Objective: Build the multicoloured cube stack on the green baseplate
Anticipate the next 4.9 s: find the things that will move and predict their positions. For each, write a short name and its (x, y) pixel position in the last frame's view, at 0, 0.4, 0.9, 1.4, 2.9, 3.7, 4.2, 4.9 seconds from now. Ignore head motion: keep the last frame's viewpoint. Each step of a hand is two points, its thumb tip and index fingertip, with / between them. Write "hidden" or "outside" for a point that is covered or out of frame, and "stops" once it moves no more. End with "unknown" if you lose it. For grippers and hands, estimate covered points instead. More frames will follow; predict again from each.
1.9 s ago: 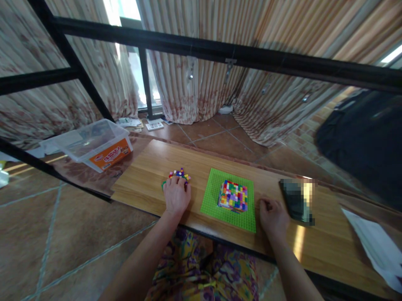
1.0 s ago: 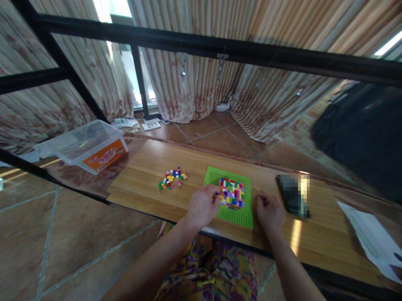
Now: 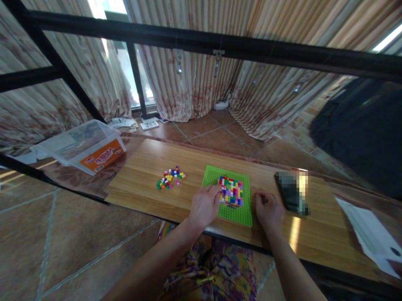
left hand: (218, 194)/(222, 192) (220, 198)/(224, 192) (220, 199)/(223, 193) (192, 198)/(195, 189) (216, 191)/(219, 192) (218, 191)/(223, 190) (219, 189)/(221, 187) (179, 193)/(182, 190)

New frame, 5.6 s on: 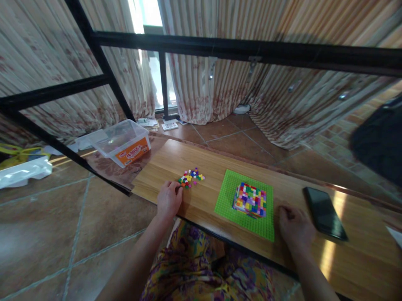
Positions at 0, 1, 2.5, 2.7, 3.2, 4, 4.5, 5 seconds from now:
small green brick: (178, 186) (247, 197) hidden hidden hidden hidden hidden hidden
small toy brick: hidden hidden hidden hidden (217, 195) (245, 198) stops
left hand: (180, 188)/(181, 188) (244, 200)/(248, 199) (197, 186)/(199, 182) (195, 184)/(196, 183) (220, 196)/(221, 196) (243, 201)/(246, 198) (240, 203)/(246, 200) (241, 205)/(246, 200)

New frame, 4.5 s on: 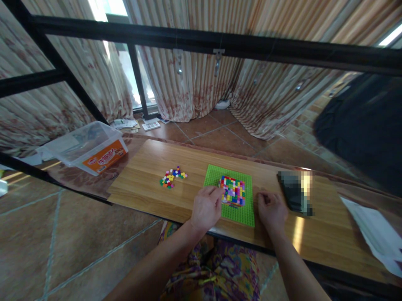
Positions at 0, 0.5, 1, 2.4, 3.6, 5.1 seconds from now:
small pink brick: hidden hidden hidden (217, 196) (222, 189) hidden
left hand: (221, 196)/(227, 193) (222, 199)/(227, 193) (199, 194)/(202, 187) (214, 196)/(219, 197) (222, 189)/(223, 190) (168, 190)/(173, 186)

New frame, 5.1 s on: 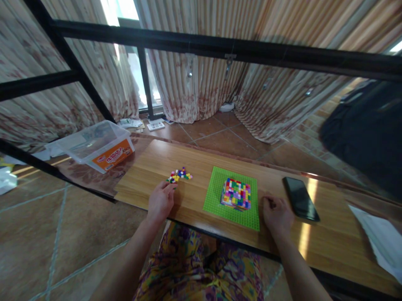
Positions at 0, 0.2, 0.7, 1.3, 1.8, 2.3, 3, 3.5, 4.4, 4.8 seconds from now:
small dark green brick: hidden hidden hidden hidden hidden hidden hidden hidden (175, 188) (216, 200)
left hand: (173, 190)/(178, 186) (173, 189)/(178, 188) (199, 198)/(201, 198) (229, 199)/(233, 200) (228, 199)/(231, 200) (231, 194)/(229, 195) (231, 196)/(229, 196) (167, 190)/(167, 186) (179, 191)/(178, 188) (215, 202)/(218, 201)

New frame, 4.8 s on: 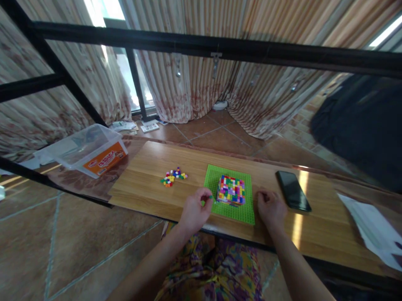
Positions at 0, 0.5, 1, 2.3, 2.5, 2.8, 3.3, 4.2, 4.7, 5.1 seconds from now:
small dark green brick: (211, 197) (225, 193) (225, 193) hidden hidden hidden hidden hidden hidden hidden
left hand: (210, 200)/(213, 199) (222, 196)/(227, 195) (222, 198)/(225, 192) (202, 190)/(204, 187) (179, 181)/(181, 176) (175, 178)/(174, 174) (179, 179)/(179, 177) (221, 199)/(227, 198) stops

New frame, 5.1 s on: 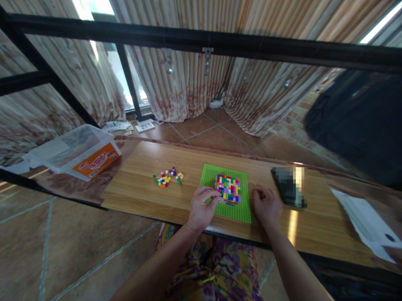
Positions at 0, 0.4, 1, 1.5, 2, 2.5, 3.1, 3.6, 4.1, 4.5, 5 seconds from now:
left hand: (220, 198)/(222, 197) (220, 197)/(222, 195) (221, 199)/(223, 197) (177, 191)/(179, 187) (183, 185)/(179, 182) (189, 187)/(191, 187) (214, 194)/(218, 193) (215, 193)/(218, 194) (216, 194)/(220, 194) (218, 193)/(218, 194) (219, 192)/(220, 192)

